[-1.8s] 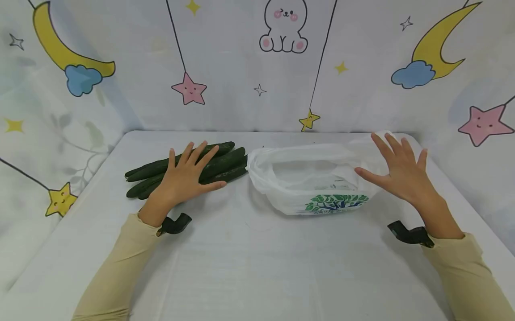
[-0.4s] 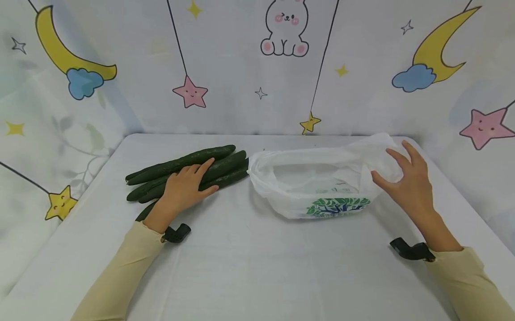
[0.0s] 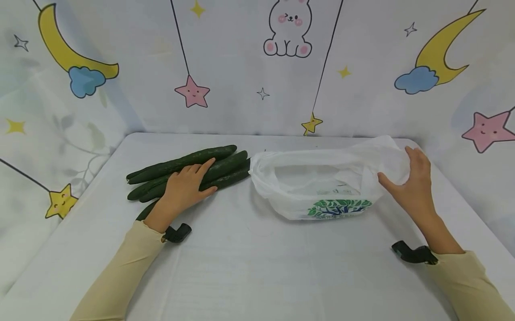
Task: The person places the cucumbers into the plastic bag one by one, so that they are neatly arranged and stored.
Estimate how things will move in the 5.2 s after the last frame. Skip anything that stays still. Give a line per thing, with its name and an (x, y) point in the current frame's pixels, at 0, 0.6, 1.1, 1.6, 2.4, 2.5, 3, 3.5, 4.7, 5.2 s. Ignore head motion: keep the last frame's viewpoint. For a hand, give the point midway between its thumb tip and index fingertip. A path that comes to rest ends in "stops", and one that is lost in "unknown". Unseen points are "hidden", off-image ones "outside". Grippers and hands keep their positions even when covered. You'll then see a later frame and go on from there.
dark green cucumber: (196, 174) (196, 174) (196, 174) (196, 174) (196, 174) (196, 174) (196, 174) (197, 170) (202, 158) (210, 153)
right hand: (397, 162) (392, 162) (381, 169) (380, 173) (377, 176) (378, 176) (377, 177) (378, 177) stops

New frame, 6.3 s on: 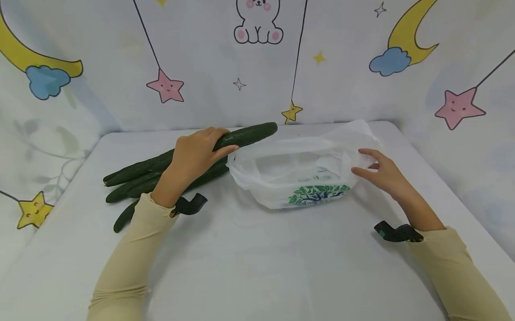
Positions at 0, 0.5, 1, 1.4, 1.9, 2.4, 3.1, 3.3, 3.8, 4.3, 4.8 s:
dark green cucumber: (216, 144) (234, 145) (255, 145) (273, 151) (284, 157) (291, 160) (296, 163) (300, 164) (301, 167) (300, 170) (299, 173)
left hand: (232, 142) (253, 143) (273, 145) (289, 152) (301, 157) (310, 162) (314, 167) (317, 167) (319, 169) (316, 174) (311, 178)

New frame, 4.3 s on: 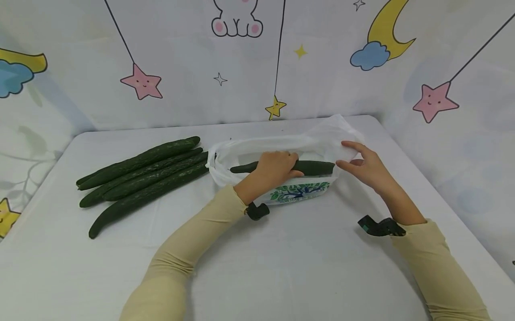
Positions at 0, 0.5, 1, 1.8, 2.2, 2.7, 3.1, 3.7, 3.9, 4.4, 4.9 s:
dark green cucumber: (282, 167) (282, 170) (282, 172) (282, 176) stops
left hand: (299, 170) (294, 174) (292, 177) (289, 178) (286, 179) (278, 177) (271, 173) (252, 161) (242, 154) (218, 147) (198, 147)

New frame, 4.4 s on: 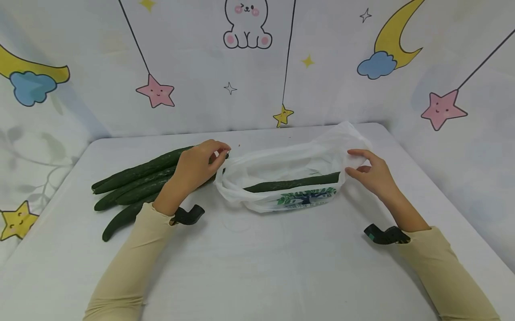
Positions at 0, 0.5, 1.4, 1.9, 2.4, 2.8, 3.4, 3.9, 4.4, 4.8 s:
dark green cucumber: (151, 165) (151, 165) (151, 165) (151, 165) (151, 165) (152, 164) (155, 160) (157, 161) (163, 159) (172, 157)
left hand: (228, 153) (208, 153) (186, 154) (175, 157) (170, 158) (170, 157) (175, 149) (177, 151) (186, 149) (196, 149)

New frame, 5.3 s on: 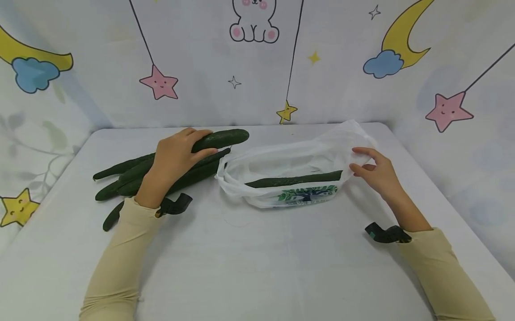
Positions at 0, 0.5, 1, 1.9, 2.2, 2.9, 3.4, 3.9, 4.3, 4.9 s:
dark green cucumber: (186, 149) (200, 148) (216, 151) (253, 158) (260, 160) (272, 163) (278, 165) (285, 166) stops
left hand: (214, 143) (230, 144) (246, 148) (278, 157) (285, 160) (298, 162) (303, 165) (309, 165) (311, 166) (308, 169)

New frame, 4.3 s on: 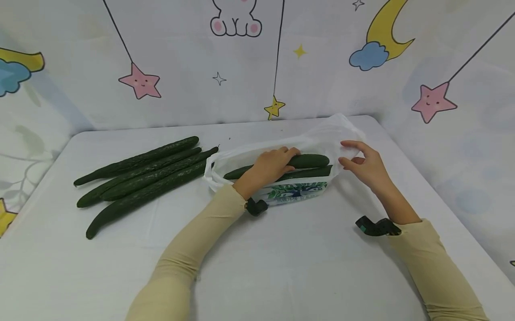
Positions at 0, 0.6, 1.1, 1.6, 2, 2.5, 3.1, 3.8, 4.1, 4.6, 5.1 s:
left hand: (299, 162) (296, 165) (295, 165) (289, 165) (286, 165) (279, 163) (269, 160) (236, 155) (220, 152) (198, 159) (188, 168)

